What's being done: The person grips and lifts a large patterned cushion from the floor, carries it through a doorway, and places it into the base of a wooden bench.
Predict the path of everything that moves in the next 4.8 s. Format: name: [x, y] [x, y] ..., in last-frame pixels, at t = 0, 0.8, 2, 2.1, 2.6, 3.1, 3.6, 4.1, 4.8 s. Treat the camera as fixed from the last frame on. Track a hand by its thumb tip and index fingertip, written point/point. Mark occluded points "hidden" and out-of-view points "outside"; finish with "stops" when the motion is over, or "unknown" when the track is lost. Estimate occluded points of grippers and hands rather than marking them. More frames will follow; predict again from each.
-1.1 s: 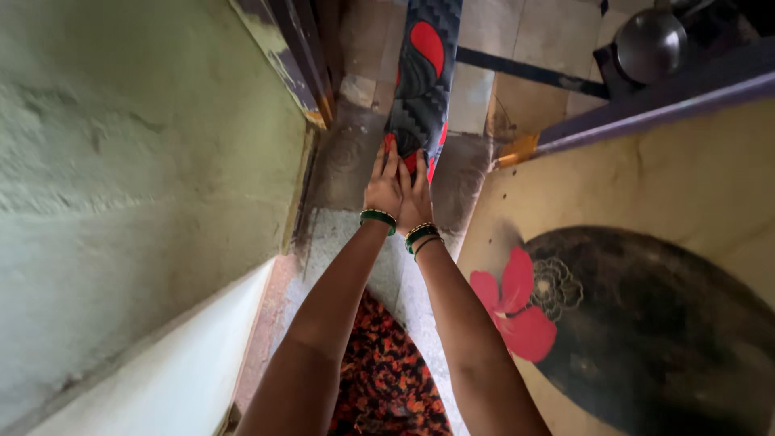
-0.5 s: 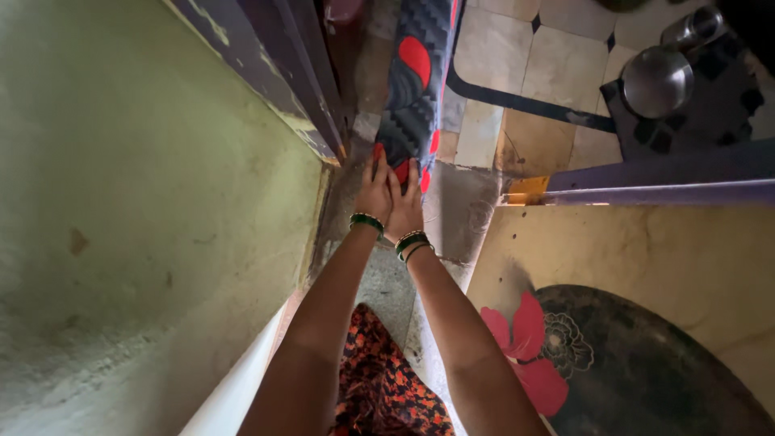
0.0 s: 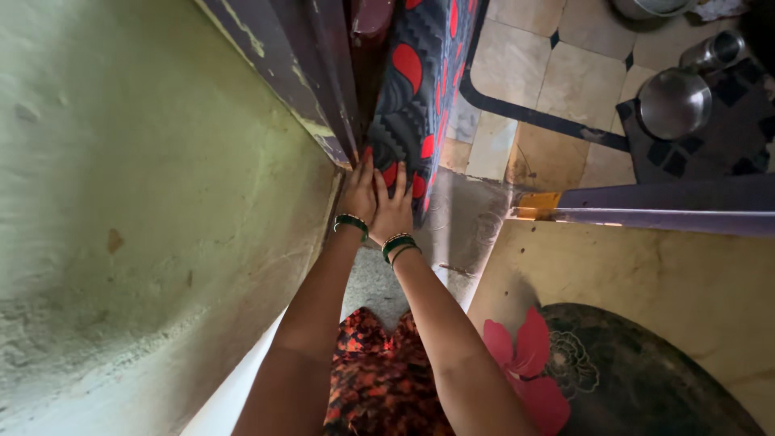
large grey cushion with red teardrop pattern: [417, 91] [423, 73] [435, 17] [435, 13] [446, 0] outside outside outside outside
left hand: [371, 176]/[369, 148] [387, 180]/[368, 147] [405, 185]/[377, 131] [407, 184]/[378, 131] [391, 165]/[380, 135] [406, 179]/[382, 133] [424, 92]/[407, 47] [435, 81]/[412, 29] [420, 48]/[408, 21]
right hand: [353, 212]/[373, 170] [401, 187]/[383, 161] [411, 112]/[370, 99] [411, 113]/[371, 99] [426, 115]/[380, 99] [437, 82]/[384, 63] [446, 60]/[394, 32] [453, 20]/outside [448, 22]/outside

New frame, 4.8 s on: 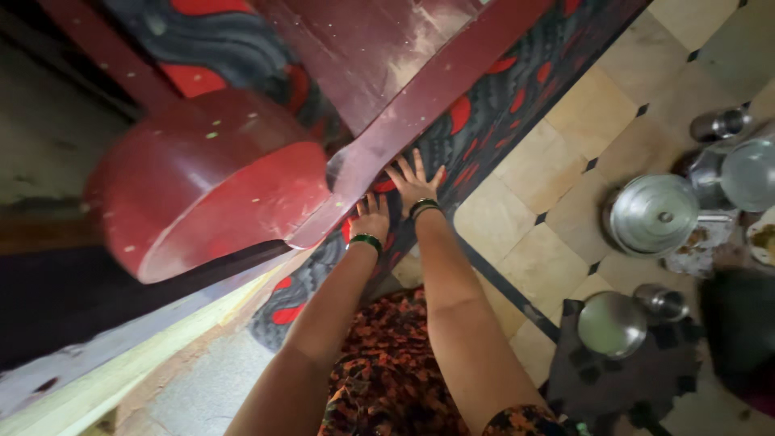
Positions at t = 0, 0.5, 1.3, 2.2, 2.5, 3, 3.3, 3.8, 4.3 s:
large grey cushion with red teardrop pattern: [463, 151] [487, 137] [513, 109] [500, 110] [494, 117] [485, 128] [481, 131] [480, 131] [477, 139]
left hand: [380, 219]/[382, 193] [391, 199]/[397, 175] [387, 195]/[391, 177] [388, 195]/[390, 173] [390, 194]/[392, 172] [391, 195]/[395, 170] [392, 192]/[396, 168] [392, 194]/[395, 167] [385, 189]/[388, 162]
right hand: [405, 217]/[387, 166] [429, 191]/[410, 138] [431, 174]/[422, 128] [431, 176]/[421, 123] [432, 177]/[422, 122] [435, 180]/[420, 120] [437, 180]/[421, 121] [436, 176]/[418, 119] [444, 170]/[420, 122]

